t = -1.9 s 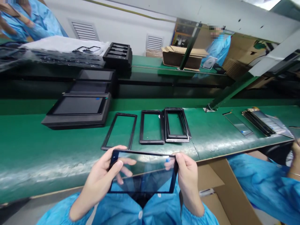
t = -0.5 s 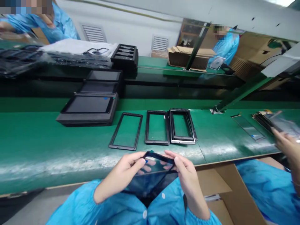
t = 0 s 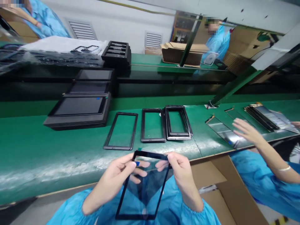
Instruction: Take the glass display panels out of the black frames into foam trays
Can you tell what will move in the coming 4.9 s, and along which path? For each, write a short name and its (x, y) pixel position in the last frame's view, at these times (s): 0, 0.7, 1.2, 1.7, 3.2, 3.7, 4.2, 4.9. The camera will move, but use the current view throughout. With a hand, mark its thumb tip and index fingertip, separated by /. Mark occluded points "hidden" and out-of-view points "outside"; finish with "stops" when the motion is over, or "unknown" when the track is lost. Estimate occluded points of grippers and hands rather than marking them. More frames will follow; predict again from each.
glass panel in black frame: (143, 186) (156, 187) (149, 168) (146, 181) (76, 106) stops
black plastic frame: (121, 131) (121, 131) (121, 131) (121, 131) (121, 131) (125, 138) (132, 149) (154, 173)
glass display panel: (224, 132) (224, 132) (224, 132) (224, 132) hidden (216, 144) (212, 163) (156, 173)
left hand: (139, 160)/(144, 159) (142, 168)/(146, 165) (132, 157)/(132, 149) (144, 162)/(149, 160) (109, 116)/(112, 113) unknown
right hand: (168, 152)/(161, 161) (161, 158)/(157, 169) (184, 149)/(177, 143) (167, 161)/(166, 157) unknown

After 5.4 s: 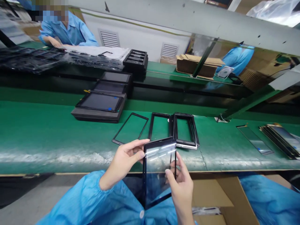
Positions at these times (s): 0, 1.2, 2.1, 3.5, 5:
black plastic frame: (159, 173) (160, 167) (158, 180) (153, 177) (160, 178)
glass display panel: (160, 173) (160, 167) (160, 179) (153, 176) (162, 177)
left hand: (148, 152)/(149, 140) (147, 149)/(147, 141) (146, 159)/(149, 149) (149, 158)/(153, 158) (156, 178)/(165, 159)
right hand: (168, 168)/(176, 154) (170, 168)/(177, 153) (172, 155)/(169, 153) (181, 168)/(177, 164) (164, 164)/(160, 170)

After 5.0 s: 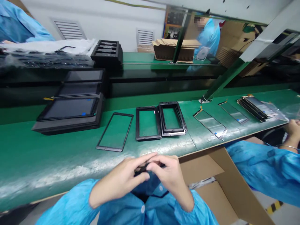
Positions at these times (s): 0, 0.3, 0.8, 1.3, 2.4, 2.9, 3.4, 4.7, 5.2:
black plastic frame: (149, 175) (148, 165) (143, 177) (137, 140) (77, 90) stops
glass display panel: (149, 175) (148, 165) (143, 177) (137, 140) (77, 90) stops
black plastic frame: (115, 132) (115, 132) (115, 132) (115, 132) (115, 132) (116, 140) (137, 148) (151, 169) (150, 168)
glass display panel: (210, 124) (210, 124) (210, 124) (210, 124) (210, 124) (208, 137) (202, 154) (149, 170) (147, 170)
left hand: (147, 176)/(154, 154) (130, 152)/(128, 145) (147, 159)/(152, 156) (127, 159)/(133, 142) (105, 109)/(104, 105) (113, 119)/(115, 115) (122, 136)/(121, 127) (133, 153)/(134, 140) (133, 151)/(133, 139)
right hand: (153, 159)/(150, 166) (182, 146)/(173, 141) (165, 159)/(165, 156) (162, 139)/(162, 132) (200, 135)/(199, 127) (201, 148)/(202, 138) (209, 157)/(210, 151) (162, 162)/(166, 148) (160, 162)/(165, 148)

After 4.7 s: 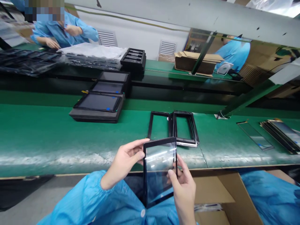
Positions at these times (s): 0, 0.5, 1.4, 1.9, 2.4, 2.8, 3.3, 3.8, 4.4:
black plastic frame: (160, 172) (159, 171) (156, 182) (154, 175) (155, 169) (154, 169) (145, 179) (152, 181) (154, 184)
glass display panel: (161, 172) (159, 171) (157, 182) (154, 174) (156, 168) (155, 168) (146, 178) (152, 181) (155, 183)
left hand: (147, 152)/(148, 140) (147, 150)/(148, 139) (145, 159)/(147, 150) (152, 159)/(158, 150) (144, 151)/(139, 145) (143, 154)/(145, 141) (158, 167)/(167, 164) (151, 156)/(155, 153) (151, 174)/(159, 158)
right hand: (171, 168)/(176, 156) (169, 168)/(175, 156) (179, 157)/(174, 156) (174, 158)/(165, 160) (186, 157)/(179, 168) (181, 162)/(178, 160) (168, 166)/(165, 160) (178, 157)/(169, 165) (161, 164)/(155, 173)

